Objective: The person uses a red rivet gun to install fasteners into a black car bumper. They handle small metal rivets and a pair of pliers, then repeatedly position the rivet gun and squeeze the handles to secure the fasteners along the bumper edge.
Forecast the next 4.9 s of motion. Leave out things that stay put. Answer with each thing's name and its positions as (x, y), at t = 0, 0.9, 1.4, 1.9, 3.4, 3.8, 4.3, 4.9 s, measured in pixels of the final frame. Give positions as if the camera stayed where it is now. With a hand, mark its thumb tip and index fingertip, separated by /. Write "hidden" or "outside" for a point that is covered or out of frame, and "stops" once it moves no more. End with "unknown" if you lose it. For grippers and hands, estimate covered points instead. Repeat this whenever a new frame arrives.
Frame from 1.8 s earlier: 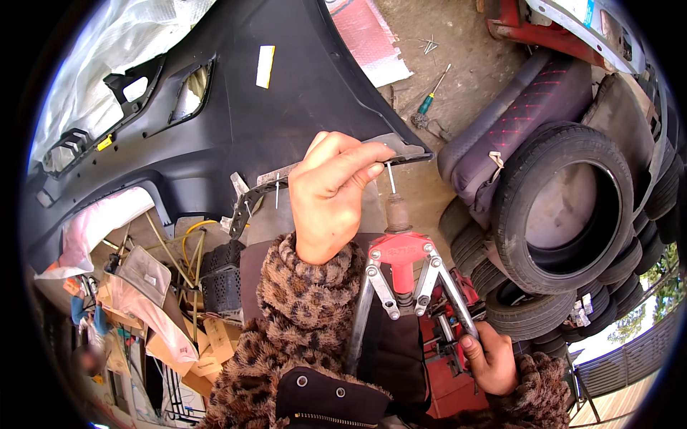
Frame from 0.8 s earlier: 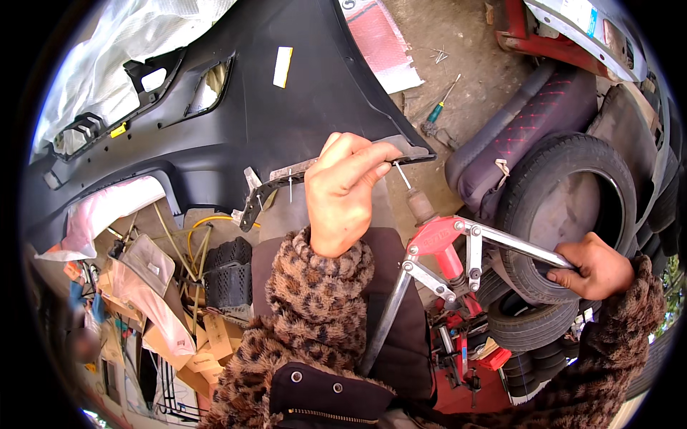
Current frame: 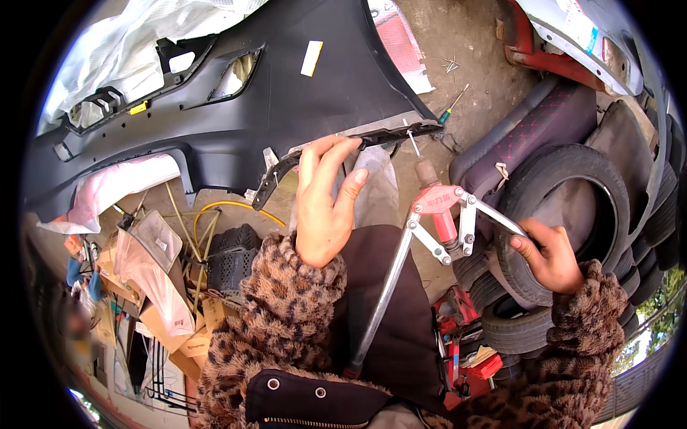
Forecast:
red rivet gun with long handles: (441, 214) (421, 198) (419, 210) (418, 192) (431, 166) (422, 150) (414, 152) (410, 134)
black car bumper with yellow labels: (242, 120) (199, 138) stops
left hand: (365, 175)/(358, 144) (395, 333)/(395, 346) (316, 324)/(308, 336) (348, 327)/(343, 341) (348, 309)/(334, 325) (423, 304)/(419, 320) (401, 307)/(398, 323) (418, 312)/(411, 325)
right hand: (512, 241)/(519, 237) (456, 279)/(454, 284) (492, 259)/(493, 250) (477, 263)/(481, 260) (492, 255)/(492, 256) (440, 259)/(444, 262) (426, 265)/(427, 271) (425, 246)/(425, 252)

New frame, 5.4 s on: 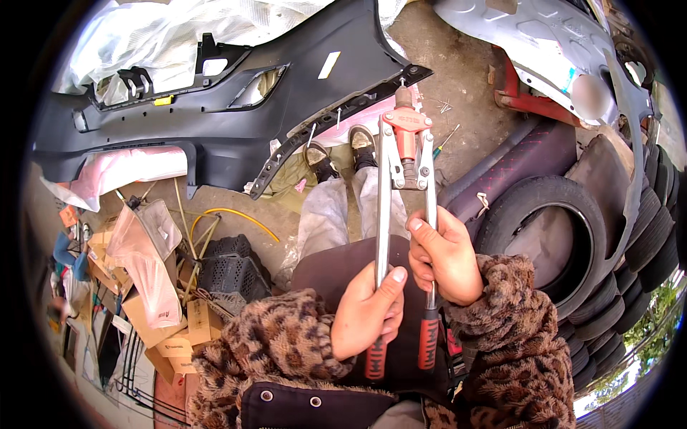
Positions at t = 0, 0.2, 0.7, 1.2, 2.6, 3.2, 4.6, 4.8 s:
red rivet gun with long handles: (406, 137) (419, 150) (420, 135) (405, 152) (398, 196) (395, 199) (411, 186) (409, 190)
black car bumper with yellow labels: (243, 124) (243, 124) (243, 124) (243, 124) (266, 78) (258, 86) (252, 88) (258, 85)
left hand: (402, 270)/(399, 287) (375, 275)/(368, 294) (386, 268)/(380, 285) (296, 228)/(276, 244) (377, 160)/(375, 142) (380, 165)/(373, 146) (379, 145)/(367, 130) (382, 152)/(372, 138)
right hand: (415, 221)/(414, 230) (447, 228)/(448, 237) (443, 215)/(441, 220) (470, 228)/(470, 229) (462, 254)/(458, 256) (457, 258)/(453, 260) (490, 236)/(480, 243) (481, 236)/(471, 250)

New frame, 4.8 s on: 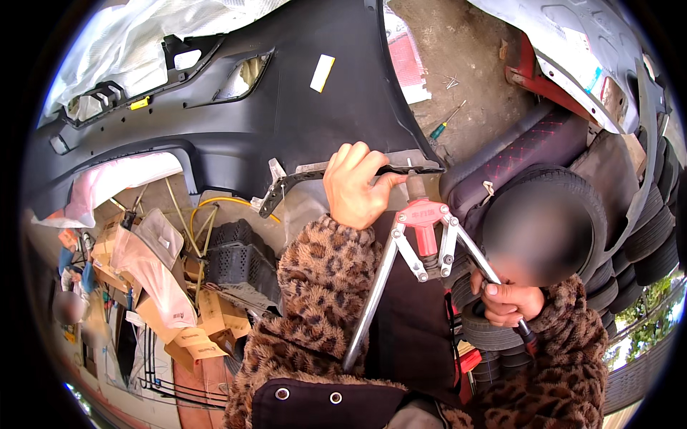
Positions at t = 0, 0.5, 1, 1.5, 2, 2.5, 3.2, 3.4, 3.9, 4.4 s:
red rivet gun with long handles: (423, 227) (413, 224) (415, 222) (422, 227) (443, 220) (428, 221) (420, 231) (419, 231) (438, 231) (438, 222)
black car bumper with yellow labels: (238, 122) (267, 117) (268, 107) (247, 113) (262, 103) (254, 107) (265, 91) (265, 86) (258, 85) (256, 92)
left hand: (393, 177)/(383, 163) (392, 175)/(383, 161) (401, 170)/(389, 156) (395, 173)/(384, 159) (406, 169)/(391, 157) (393, 169)/(382, 154) (395, 168)/(387, 153) (409, 169)/(390, 155) (408, 168)/(393, 152) (400, 163)/(385, 148)
right hand: (490, 285)/(478, 294) (472, 289)/(453, 293) (450, 294)/(431, 294) (459, 288)/(447, 289) (516, 253)/(502, 254) (500, 273)/(482, 274) (454, 304)/(442, 286) (437, 302)/(429, 286) (486, 294)/(475, 282) (517, 271)/(499, 268)

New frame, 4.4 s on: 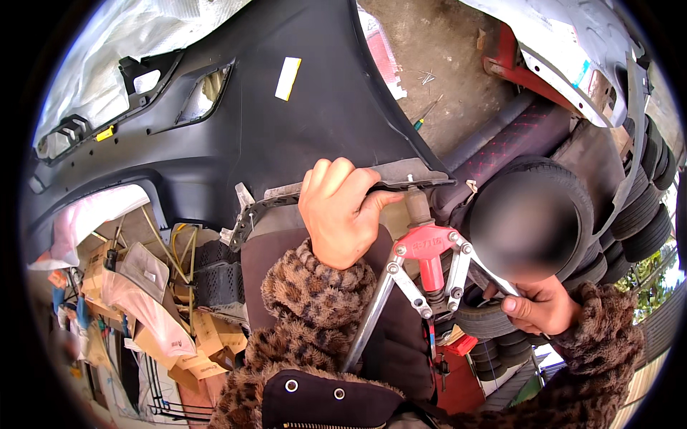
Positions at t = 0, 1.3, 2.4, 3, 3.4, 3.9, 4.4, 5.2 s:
red rivet gun with long handles: (427, 255) (423, 266) (417, 285) (402, 273) (375, 255) (400, 235) (406, 243) (406, 261)
black car bumper with yellow labels: (215, 137) (224, 129) (222, 135) (227, 137) (216, 143) (187, 146) stops
left hand: (386, 195)/(370, 182) (392, 203)/(378, 188) (382, 210)/(368, 190) (374, 201)/(365, 183) (371, 197)/(359, 178) (336, 233)/(322, 194) (287, 355)/(303, 347) (249, 347)/(262, 331)
right hand: (509, 306)/(490, 299) (463, 333)/(455, 315) (462, 349)/(452, 317) (417, 346)/(418, 312) (394, 330)/(402, 302) (430, 322)/(421, 296) (464, 318)/(447, 305) (496, 367)/(485, 335)

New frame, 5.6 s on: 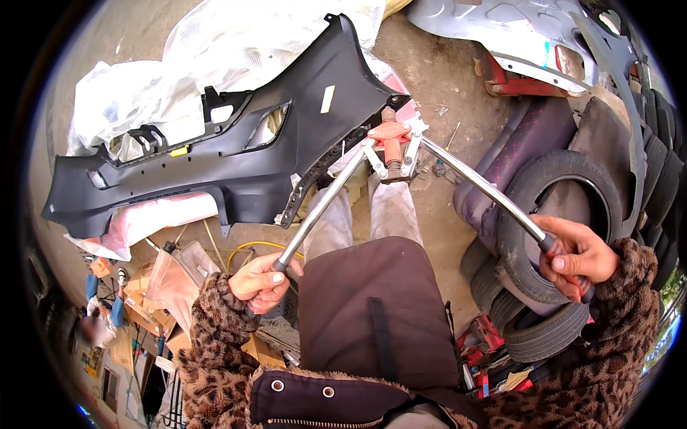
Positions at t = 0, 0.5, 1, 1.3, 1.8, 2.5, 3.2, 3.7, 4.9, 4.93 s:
red rivet gun with long handles: (391, 143) (389, 134) (371, 132) (389, 182) (445, 232) (630, 268) hidden (641, 359) hidden hidden
left hand: (281, 275)/(298, 273) (306, 289)/(319, 294) (346, 334)/(330, 336) (308, 347)/(288, 344) (350, 322)/(334, 316) (540, 306)/(530, 309) (616, 356)/(615, 355) (611, 383)/(615, 378) unknown
right hand: (556, 263)/(528, 223) (517, 308)/(505, 272) (439, 345)/(440, 309) (457, 358)/(454, 339) (453, 343)/(455, 341) (560, 292)/(564, 288) (602, 351)/(603, 348) (608, 351)/(612, 345) outside outside

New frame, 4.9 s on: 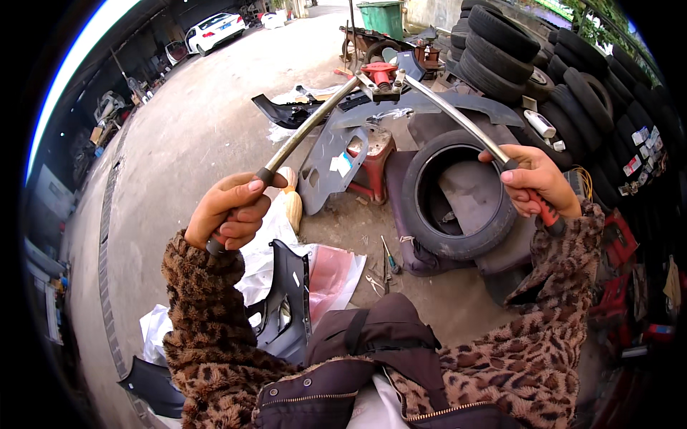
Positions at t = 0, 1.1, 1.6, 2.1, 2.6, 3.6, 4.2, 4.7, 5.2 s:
red rivet gun with long handles: (380, 78) (258, 270) (356, 261) (390, 248) (381, 233) (364, 224) (395, 167) (358, 245) (373, 238)
left hand: (264, 180)/(286, 187) (174, 309)/(203, 270) (275, 169)/(281, 189) (294, 148)/(297, 169) (241, 175)/(248, 196) (167, 210)/(193, 236) (235, 204)/(250, 200) (280, 201)/(282, 215) (313, 211)/(321, 217)
right hand: (498, 178)/(479, 163) (361, 256)/(346, 249) (452, 226)/(451, 242) (489, 217)/(486, 233) (510, 240)/(506, 251) (512, 270)/(501, 259) (402, 239)/(411, 252) (390, 260)/(396, 262) (383, 260)/(386, 260)

